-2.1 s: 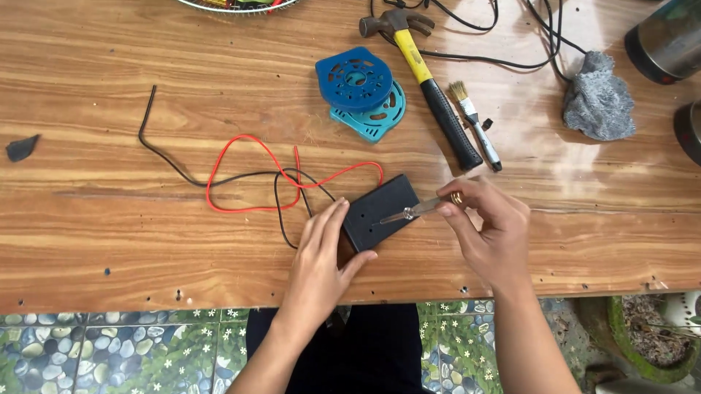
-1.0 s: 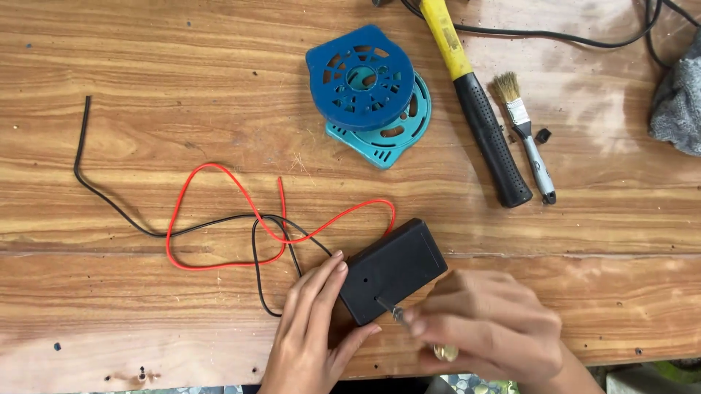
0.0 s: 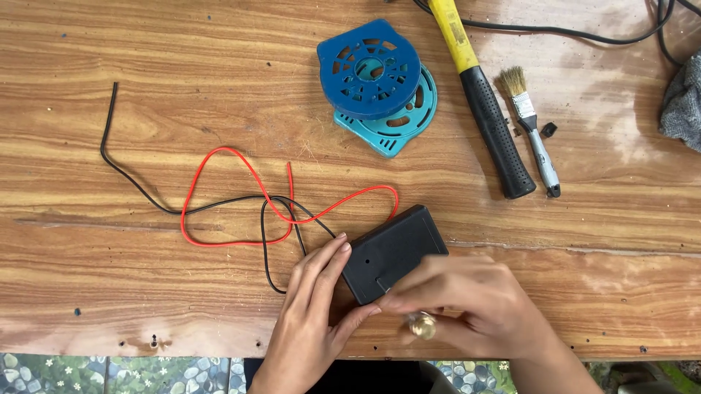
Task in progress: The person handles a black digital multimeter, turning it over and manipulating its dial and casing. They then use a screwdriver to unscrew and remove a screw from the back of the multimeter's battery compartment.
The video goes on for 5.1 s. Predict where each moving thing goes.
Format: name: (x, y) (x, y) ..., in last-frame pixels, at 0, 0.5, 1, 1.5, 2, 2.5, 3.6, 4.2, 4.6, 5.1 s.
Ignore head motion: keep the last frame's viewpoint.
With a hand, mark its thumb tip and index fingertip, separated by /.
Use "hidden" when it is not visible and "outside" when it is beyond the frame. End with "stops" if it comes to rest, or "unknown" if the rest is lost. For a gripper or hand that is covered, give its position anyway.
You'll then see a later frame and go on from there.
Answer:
black digital multimeter: (394, 253) (394, 253) (393, 252) (395, 252) (396, 250) (392, 244) (393, 183) (394, 172) (389, 174) (386, 173)
clear-handled screwdriver with brass cap: (407, 310) (397, 326) (404, 318) (410, 308) (392, 332) (396, 296) (406, 206) (429, 180) (424, 184) (426, 189)
left hand: (373, 303)/(348, 248) (372, 301)/(348, 247) (377, 304)/(350, 247) (374, 301)/(351, 246) (371, 298)/(350, 245) (375, 299)/(346, 242) (386, 236)/(350, 194) (424, 200)/(408, 174) (417, 203)/(416, 176) (420, 207)/(416, 178)
right hand: (408, 315)/(394, 305) (414, 343)/(374, 324) (391, 349)/(398, 314) (405, 326)/(391, 303) (402, 334)/(368, 317) (380, 319)/(387, 293) (399, 216)/(403, 181) (422, 188)/(444, 157) (412, 197)/(432, 168) (410, 196)/(425, 159)

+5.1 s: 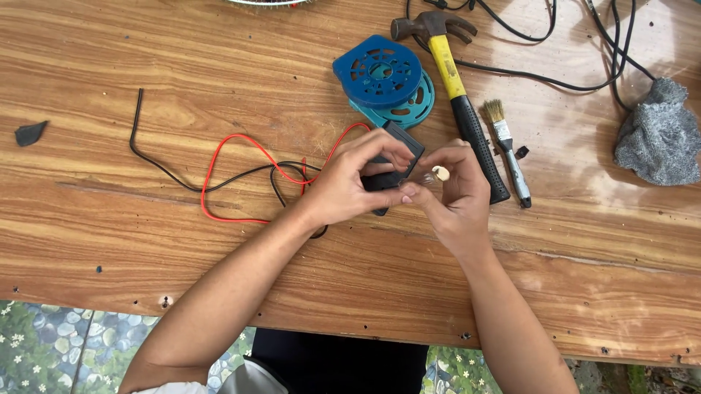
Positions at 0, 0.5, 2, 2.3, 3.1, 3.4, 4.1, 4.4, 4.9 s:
clear-handled screwdriver with brass cap: (419, 180) (416, 175) (415, 168) (416, 167) (418, 159) (419, 161) (414, 163) (413, 160) (422, 166)
left hand: (414, 194)/(412, 169) (411, 188)/(410, 169) (406, 183)/(411, 176) (404, 180)/(410, 171) (404, 180)/(400, 166) (403, 184)/(400, 169) (404, 183)/(400, 163) stops
right hand: (406, 183)/(421, 156) (404, 183)/(411, 154) (413, 184)/(415, 159) (425, 181)/(436, 179) (408, 183)/(418, 189) (413, 189)/(415, 192) (417, 184)/(416, 188) (442, 160)/(437, 129) (420, 172)/(421, 139)

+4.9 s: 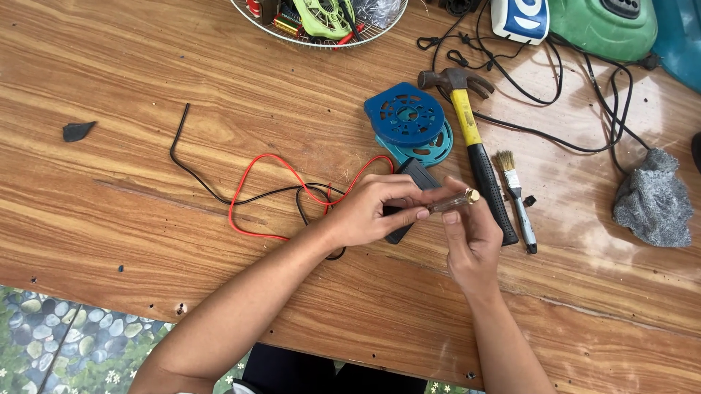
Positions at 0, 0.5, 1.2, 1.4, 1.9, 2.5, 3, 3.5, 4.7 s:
clear-handled screwdriver with brass cap: (446, 205) (429, 203) (420, 201) (417, 191) (417, 186) (416, 203) (440, 196) (438, 207) (427, 216)
left hand: (428, 214)/(433, 206) (421, 217)/(421, 199) (416, 216)/(409, 201) (414, 210)/(408, 198) (415, 209)/(407, 195) (418, 218)/(406, 199) (428, 208)/(437, 203) (409, 174)/(410, 199) (407, 189)/(405, 208)
right hand: (444, 210)/(446, 180) (421, 218)/(436, 218) (423, 218)/(429, 229) (421, 222)/(430, 220) (423, 216)/(428, 218) (425, 224)/(428, 229) (448, 209)/(441, 181) (439, 210)/(430, 198) (422, 218)/(423, 204)

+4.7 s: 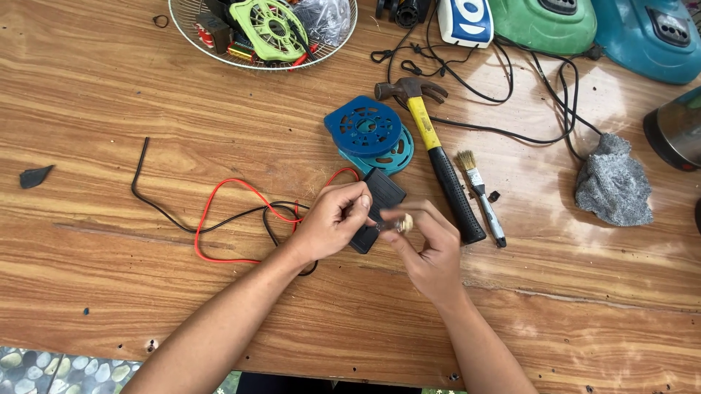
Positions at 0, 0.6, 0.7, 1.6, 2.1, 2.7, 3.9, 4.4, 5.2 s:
clear-handled screwdriver with brass cap: (389, 225) (402, 210) (401, 210) (394, 220) (399, 209) (397, 209) (407, 220) (392, 235) (398, 214)
left hand: (372, 200)/(372, 219) (360, 181)/(367, 210) (361, 185)/(370, 209) (390, 235)/(390, 216) (387, 228)/(381, 215) (381, 227)/(380, 221) (380, 233)/(375, 224) (376, 238)/(389, 186) (377, 238)/(395, 185)
right hand: (384, 228)/(385, 214) (406, 216)/(403, 185) (405, 217)/(410, 189) (388, 229)/(399, 202) (393, 221)/(397, 205) (388, 219)/(386, 207) (378, 226)/(388, 217) (372, 237)/(370, 224) (373, 238)/(373, 223)

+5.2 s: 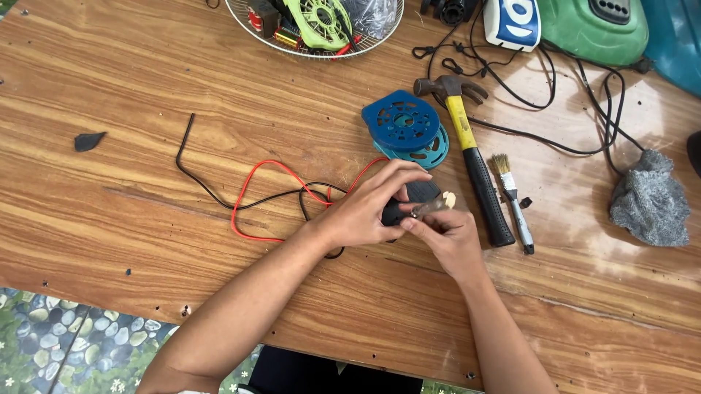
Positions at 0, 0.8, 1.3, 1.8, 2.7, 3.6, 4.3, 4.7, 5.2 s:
clear-handled screwdriver with brass cap: (428, 208) (425, 211) (430, 200) (434, 188) (436, 202) (439, 208) (433, 197) (424, 198) (423, 198)
left hand: (407, 229)/(431, 178) (410, 233)/(438, 191) (416, 234)/(440, 197) (416, 233)/(436, 194) (417, 243)/(441, 189) (410, 228)/(436, 198) (429, 207)/(437, 189) (420, 192)/(428, 185) (422, 199)/(428, 190)
right hand: (402, 229)/(402, 215) (404, 223)/(408, 222) (413, 214)/(410, 221) (411, 214)/(412, 218) (414, 215)/(407, 205) (403, 213)/(407, 220) (413, 211)/(414, 220) (402, 210)/(397, 208) (403, 212)/(397, 211)

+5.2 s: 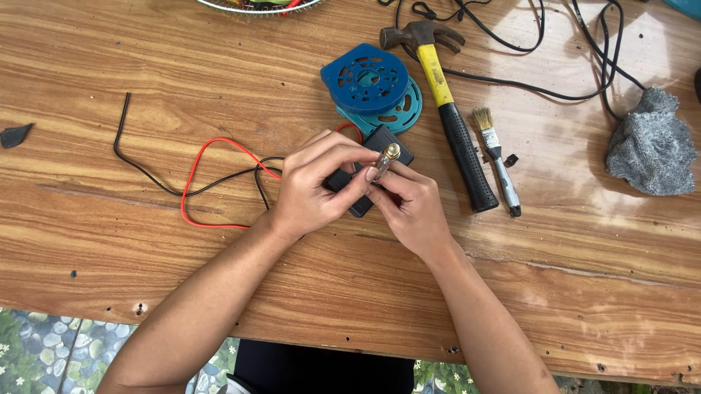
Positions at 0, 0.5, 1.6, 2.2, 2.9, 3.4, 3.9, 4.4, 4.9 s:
clear-handled screwdriver with brass cap: (381, 165) (375, 171) (382, 174) (389, 185) (392, 170) (394, 174) (398, 165) (389, 175) (393, 184)
left hand: (376, 167)/(381, 156) (379, 179)/(382, 168) (381, 185)/(389, 167) (384, 197)/(390, 175) (382, 180)/(390, 164) (370, 170)/(385, 164) (350, 154)/(371, 158) stops
right hand: (363, 183)/(357, 183) (369, 184)/(366, 188) (367, 182)/(368, 187) (361, 188)/(379, 189) (370, 183)/(384, 191) (373, 187)/(384, 198) (380, 181)/(366, 169) (367, 188)/(365, 181) (358, 190)/(365, 188)

